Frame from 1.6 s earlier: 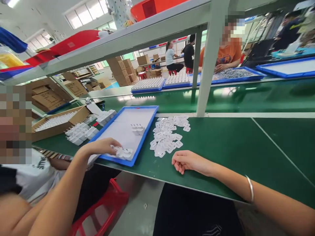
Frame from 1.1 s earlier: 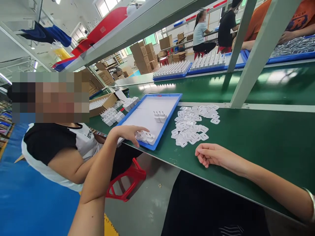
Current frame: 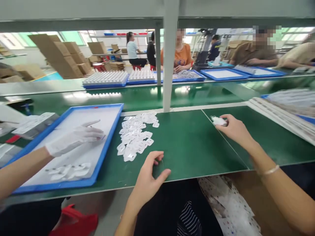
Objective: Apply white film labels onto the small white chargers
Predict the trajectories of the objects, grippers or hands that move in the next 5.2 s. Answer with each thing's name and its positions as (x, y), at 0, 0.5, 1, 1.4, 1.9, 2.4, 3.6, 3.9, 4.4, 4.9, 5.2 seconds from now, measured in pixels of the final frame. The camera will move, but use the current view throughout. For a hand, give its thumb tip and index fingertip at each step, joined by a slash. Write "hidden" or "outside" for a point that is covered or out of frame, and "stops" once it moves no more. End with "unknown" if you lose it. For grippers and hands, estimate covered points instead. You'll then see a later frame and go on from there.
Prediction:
small white charger: (219, 121) (138, 163) (138, 163) (144, 155) (150, 154) (149, 154) (152, 152) (154, 153) (155, 155) (153, 151) (154, 155)
white film label: hidden (156, 120) (163, 135) (159, 146) (157, 156) (157, 158) (157, 158) (157, 159) (158, 161) (151, 161) (153, 165)
left hand: (168, 169)/(164, 157) (149, 161)/(148, 151) (152, 162)/(153, 152) (154, 163)/(153, 152) (158, 166)/(154, 153) (158, 167)/(155, 153) (159, 168)/(155, 154) (161, 170)/(157, 155) (162, 172)/(157, 158) (151, 170)/(151, 154) (152, 174)/(153, 159)
right hand: (213, 129)/(215, 121) (151, 122)/(153, 121) (160, 133)/(158, 133) (159, 145)/(159, 146) (158, 155)/(162, 154) (157, 156)/(162, 155) (156, 158)/(161, 156) (156, 159)/(161, 156) (156, 162)/(164, 158) (154, 148)/(161, 164) (152, 156)/(161, 169)

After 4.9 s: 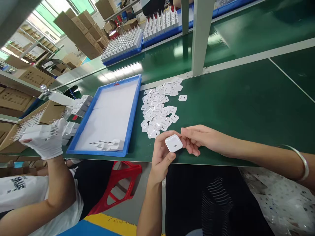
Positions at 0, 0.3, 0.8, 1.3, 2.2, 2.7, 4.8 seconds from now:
small white charger: (174, 143) (176, 148) (170, 151) (167, 161) (115, 147) hidden hidden
white film label: (174, 143) (176, 148) (170, 151) (168, 161) hidden hidden hidden
left hand: (174, 154)/(173, 135) (175, 158)/(176, 141) (166, 161)/(172, 140) (164, 153)/(176, 161) (123, 123)/(117, 126) (129, 127)/(123, 134) unknown
right hand: (177, 129)/(186, 147) (175, 139)/(187, 152) (176, 134)/(183, 156) (174, 141)/(181, 155) (177, 132)/(182, 148) (175, 134)/(181, 150) outside

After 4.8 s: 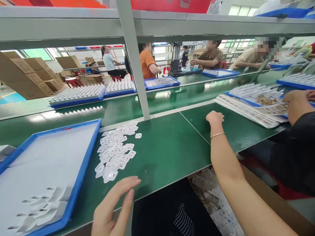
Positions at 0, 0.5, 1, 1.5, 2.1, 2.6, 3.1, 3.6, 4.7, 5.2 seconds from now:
small white charger: hidden (136, 186) (121, 181) (117, 186) (120, 185) (122, 185) (122, 186) (122, 187) (126, 185) (121, 189)
white film label: hidden hidden hidden (127, 168) (123, 175) (124, 180) (123, 183) (126, 183) (128, 183) (122, 188)
right hand: (202, 114)/(207, 111) (141, 182)/(128, 165) (129, 167)/(124, 164) (126, 169)/(131, 167) (121, 175)/(125, 172) (121, 180)/(126, 177) (120, 183)/(123, 176) (122, 184)/(126, 172) (127, 183)/(127, 174) (118, 180)/(124, 173)

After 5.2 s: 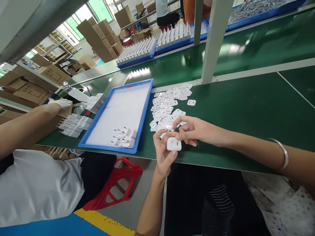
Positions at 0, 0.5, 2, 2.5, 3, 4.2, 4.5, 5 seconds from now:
small white charger: (174, 144) (171, 152) hidden hidden hidden hidden hidden hidden
white film label: (174, 144) (172, 152) hidden hidden hidden hidden hidden hidden
small white charger: hidden hidden outside outside (191, 123) (162, 141) (163, 140) (161, 136)
white film label: hidden hidden hidden hidden hidden (181, 119) (178, 119) (178, 129)
left hand: (178, 152)/(170, 133) (171, 146)/(179, 148) (160, 109)/(157, 107) unknown
right hand: (173, 137)/(176, 131) (178, 115)/(177, 124) (181, 110)/(181, 119) outside (198, 123)/(195, 102) (177, 121)/(178, 121) (177, 124)/(176, 116) (176, 129)/(174, 126)

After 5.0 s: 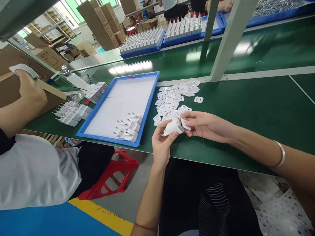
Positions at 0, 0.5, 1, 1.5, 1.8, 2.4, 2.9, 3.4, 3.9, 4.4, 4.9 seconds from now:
small white charger: (173, 128) (177, 133) (177, 137) (178, 137) (178, 136) (180, 137) (180, 138) (182, 138) stops
white film label: (186, 124) (185, 122) (183, 122) (187, 129) (187, 130) (184, 136) (185, 137) (186, 137) stops
left hand: (177, 131)/(171, 122) (180, 136)/(178, 124) (185, 142)/(177, 130) (186, 146)/(178, 131) (186, 144)/(179, 129) (188, 145)/(183, 129) (191, 147)/(185, 131) (192, 147)/(186, 131) (193, 148)/(187, 132) stops
right hand: (184, 123)/(182, 120) (184, 121)/(182, 118) (183, 124)/(180, 119) (186, 130)/(192, 132) (186, 128)/(195, 132) (182, 136)/(193, 139) (183, 139)/(193, 140) (184, 140)/(195, 141) stops

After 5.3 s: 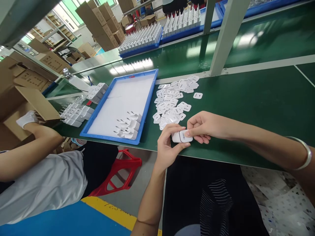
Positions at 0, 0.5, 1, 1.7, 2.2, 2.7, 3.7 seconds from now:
small white charger: (181, 136) (180, 137) (167, 136) (170, 140) (165, 137) (120, 102) (127, 116)
white film label: (186, 136) (184, 136) (166, 134) (170, 139) (162, 134) hidden hidden
left hand: (192, 145)/(186, 130) (191, 145)/(185, 131) (161, 136)/(172, 128) (178, 143)/(174, 135) (159, 131)/(167, 130) (120, 104)/(122, 91) (132, 113)/(131, 117)
right hand: (185, 138)/(194, 138) (180, 137)/(199, 135) (183, 106)/(184, 126) (182, 110)/(185, 123) (184, 108)/(186, 119) (183, 113)/(186, 122) (181, 118)/(183, 124)

